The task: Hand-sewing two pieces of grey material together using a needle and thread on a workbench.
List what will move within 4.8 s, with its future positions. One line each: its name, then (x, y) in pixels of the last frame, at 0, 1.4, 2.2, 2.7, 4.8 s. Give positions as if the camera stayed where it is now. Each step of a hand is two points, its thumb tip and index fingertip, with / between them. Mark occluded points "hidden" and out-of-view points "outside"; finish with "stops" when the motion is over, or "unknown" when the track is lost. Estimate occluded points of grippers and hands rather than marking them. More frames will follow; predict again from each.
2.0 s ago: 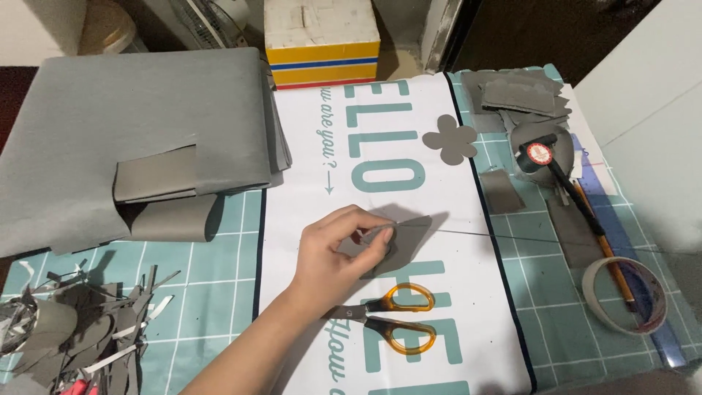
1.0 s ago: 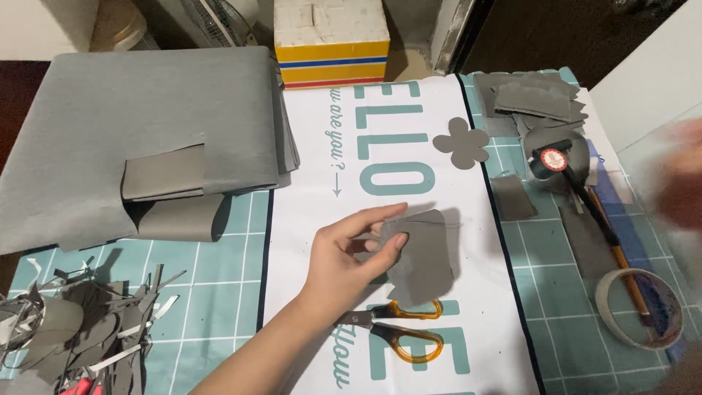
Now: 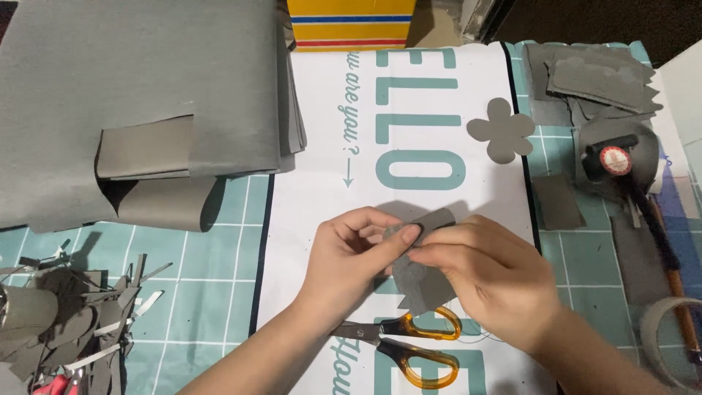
small grey material pieces: (422, 269) (426, 241) (422, 228) (423, 247) (383, 231)
sewing needle with dark thread: (415, 246) (424, 221) (430, 232) (443, 240) hidden
left hand: (413, 232)/(405, 233) (407, 234)/(407, 225) (405, 241)/(411, 233) (420, 259)/(431, 241) (354, 196)/(364, 197)
right hand: (439, 245)/(418, 255) (440, 230)/(434, 228) (438, 248)/(444, 250) (459, 231)/(469, 225) unknown

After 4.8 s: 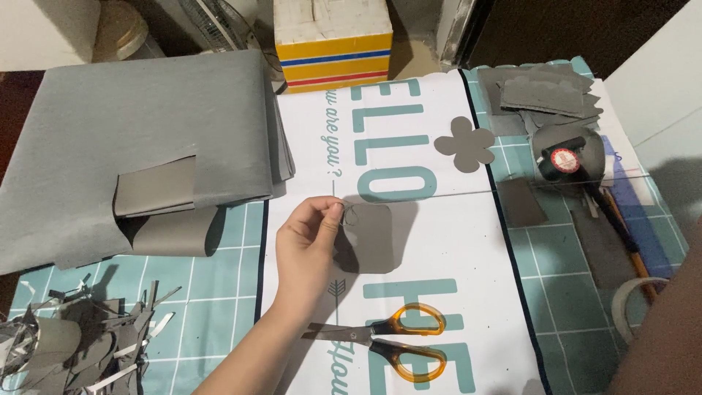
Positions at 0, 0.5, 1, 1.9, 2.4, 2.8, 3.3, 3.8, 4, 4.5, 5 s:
small grey material pieces: (367, 236) (348, 231) (368, 236) (406, 260) (400, 242) (401, 246) (382, 264) (361, 289) (361, 289) (361, 287) (362, 282)
sewing needle with dark thread: hidden hidden hidden (404, 223) (407, 227) (409, 236) (432, 219) (388, 253) (388, 252) (388, 249) (393, 238)
left hand: (339, 207)/(348, 208) (318, 199)/(328, 201) (342, 205)/(351, 206) (383, 232)/(391, 223) (389, 243)/(389, 234) (389, 242)/(389, 236) (373, 226)/(382, 231) (385, 248)/(385, 256) (385, 246)/(386, 255) (384, 247)/(388, 253) (385, 233)/(394, 243)

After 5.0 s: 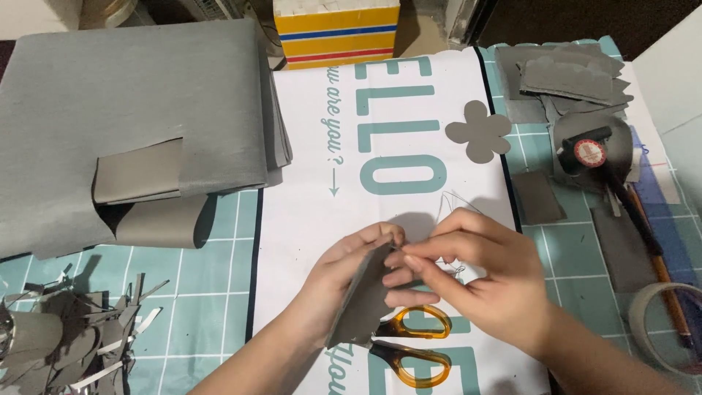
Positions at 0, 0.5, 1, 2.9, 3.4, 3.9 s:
small grey material pieces: (362, 296) (401, 310) (396, 290) (386, 210) (363, 207) (345, 204)
sewing needle with dark thread: (398, 248) (411, 249) (413, 225) hidden hidden hidden
left hand: (389, 241)/(398, 252) (399, 247)/(388, 264) (384, 229)/(387, 237) (364, 227)/(366, 224) (343, 210)/(347, 206) (335, 202)/(329, 189)
right hand: (413, 260)/(410, 247) (420, 248)/(419, 250) (433, 243)/(415, 217) unknown

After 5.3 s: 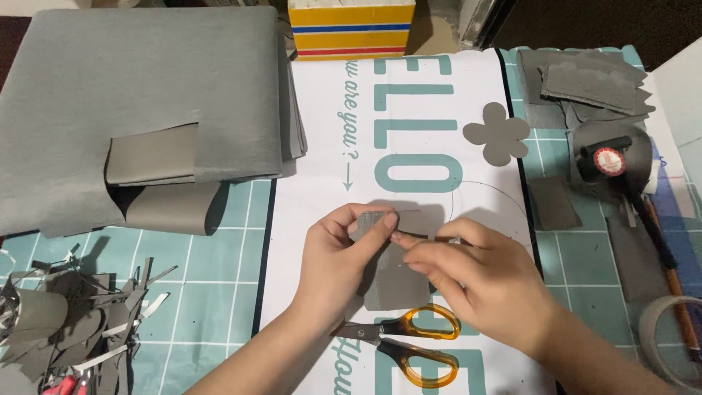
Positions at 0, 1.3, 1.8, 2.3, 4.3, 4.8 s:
small grey material pieces: (393, 269) (415, 254) (413, 234) (459, 251) (372, 233) (405, 245)
sewing needle with dark thread: (401, 248) (426, 234) (430, 240) (442, 242) hidden (553, 180)
left hand: (391, 217)/(396, 213) (406, 241)/(412, 236) (402, 239)/(406, 232) (429, 271)/(444, 265) (352, 196)/(358, 191) (388, 223)/(384, 203)
right hand: (425, 261)/(410, 253) (436, 244)/(435, 247) (438, 254)/(442, 254) (447, 248)/(443, 240) unknown

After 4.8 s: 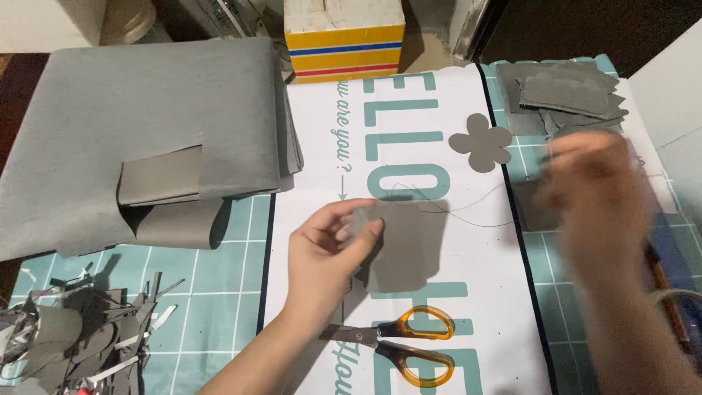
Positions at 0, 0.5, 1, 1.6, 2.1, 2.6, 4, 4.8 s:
small grey material pieces: (395, 246) (412, 258) (412, 260) (411, 258) (412, 247) (378, 235) (374, 299) (408, 305)
sewing needle with dark thread: (532, 180) (419, 227) (421, 224) (420, 223) (420, 230) (436, 217) (407, 260) (422, 249)
left hand: (378, 226)/(374, 208) (396, 238)/(397, 225) (398, 239)/(397, 226) (395, 239)/(396, 224) (393, 251)/(406, 239) (376, 226)/(377, 211) (402, 251)/(408, 269) (408, 245)/(381, 263)
right hand: (560, 155)/(552, 151) (436, 229)/(434, 235) (439, 226)/(434, 236) (437, 229)/(433, 236) (436, 238)/(433, 247) (458, 237)/(463, 225) (417, 266)/(417, 255) (433, 250)/(428, 247)

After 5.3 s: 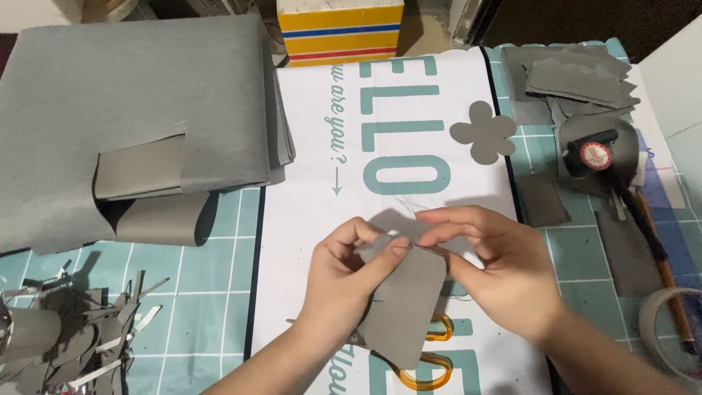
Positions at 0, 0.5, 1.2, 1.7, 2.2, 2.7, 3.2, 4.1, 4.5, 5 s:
small grey material pieces: (404, 304) (415, 295) (388, 244) (361, 206) (375, 216) (411, 270) (406, 277) (406, 264) (402, 256) (402, 243)
sewing needle with dark thread: (415, 241) (410, 242) (514, 192) (489, 204) (472, 213) (412, 234) (408, 261) (412, 235) (414, 244) (415, 245)
left hand: (399, 241)/(378, 258) (409, 251)/(405, 245) (371, 217)/(369, 211) (347, 197)/(346, 189) (354, 205)/(350, 194) (391, 233)/(400, 232) (396, 241)/(401, 231) (400, 248)/(397, 236) (404, 270)/(404, 259) (399, 260)/(395, 250)
right hand: (429, 249)/(423, 215) (425, 247)/(424, 243) (676, 141)/(690, 169) unknown

